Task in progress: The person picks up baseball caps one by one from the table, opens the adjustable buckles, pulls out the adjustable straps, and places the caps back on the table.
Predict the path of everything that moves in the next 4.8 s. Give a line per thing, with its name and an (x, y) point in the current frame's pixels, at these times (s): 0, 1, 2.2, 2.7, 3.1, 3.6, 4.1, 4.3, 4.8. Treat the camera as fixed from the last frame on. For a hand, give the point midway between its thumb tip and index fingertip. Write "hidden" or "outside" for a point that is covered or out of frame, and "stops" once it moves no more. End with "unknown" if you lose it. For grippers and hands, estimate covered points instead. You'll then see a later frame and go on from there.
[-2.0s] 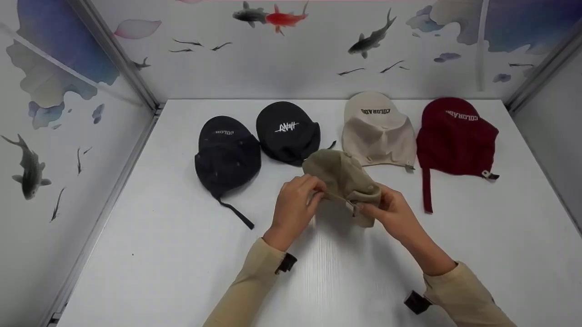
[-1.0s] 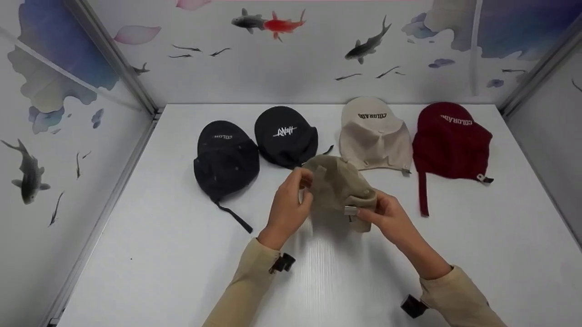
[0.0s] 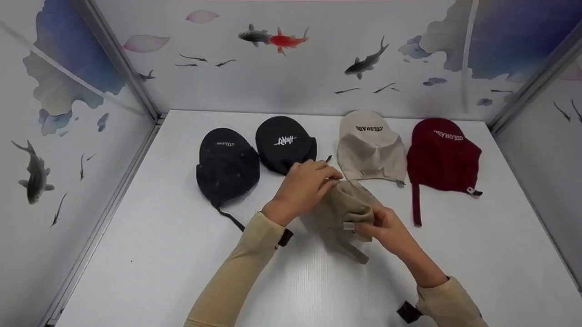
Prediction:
khaki baseball cap: (341, 211) (326, 198) (257, 113) (225, 126) (215, 137) (208, 152) (201, 162) (200, 164) (195, 165)
left hand: (343, 181) (330, 169) (248, 87) (214, 104) (202, 116) (197, 128) (203, 137) (206, 141) (224, 146)
right hand: (357, 221) (366, 214) (348, 191) (351, 193) (349, 194) (347, 195) (337, 188) (329, 183) (311, 171)

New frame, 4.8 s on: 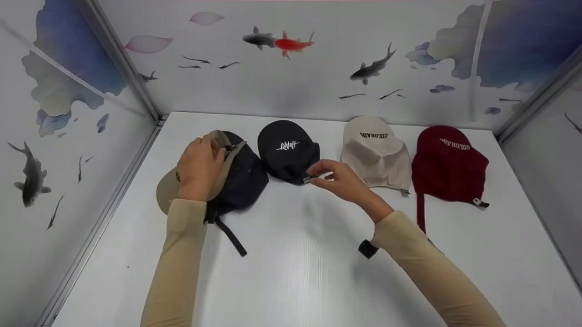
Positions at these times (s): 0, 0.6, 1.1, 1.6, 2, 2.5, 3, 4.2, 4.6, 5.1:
black baseball cap with white logo: (288, 152) (288, 151) (288, 152) (292, 158) (296, 169) (300, 185) (307, 198) (325, 207) (326, 207) (320, 208)
left hand: (225, 151) (253, 168) (268, 185) (277, 191) (291, 195) (304, 201) (308, 203) (315, 203) (315, 206) (332, 230)
right hand: (314, 179) (303, 170) (301, 168) (307, 172) (307, 176) (307, 179) (311, 184) (341, 229) stops

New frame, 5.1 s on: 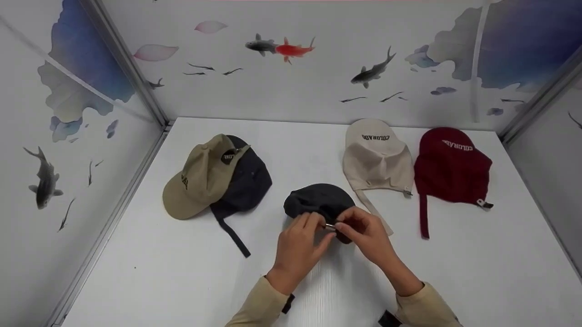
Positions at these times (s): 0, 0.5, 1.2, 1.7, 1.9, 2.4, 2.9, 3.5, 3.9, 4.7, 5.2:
left hand: (333, 231) (331, 229) (325, 227) (328, 224) (329, 224) (331, 226) (318, 218) (337, 232) (319, 218) (317, 211) (313, 213)
right hand: (341, 225) (339, 228) (339, 229) (340, 225) (341, 224) (341, 227) (343, 228) (344, 229) (351, 227) (351, 223) (332, 201)

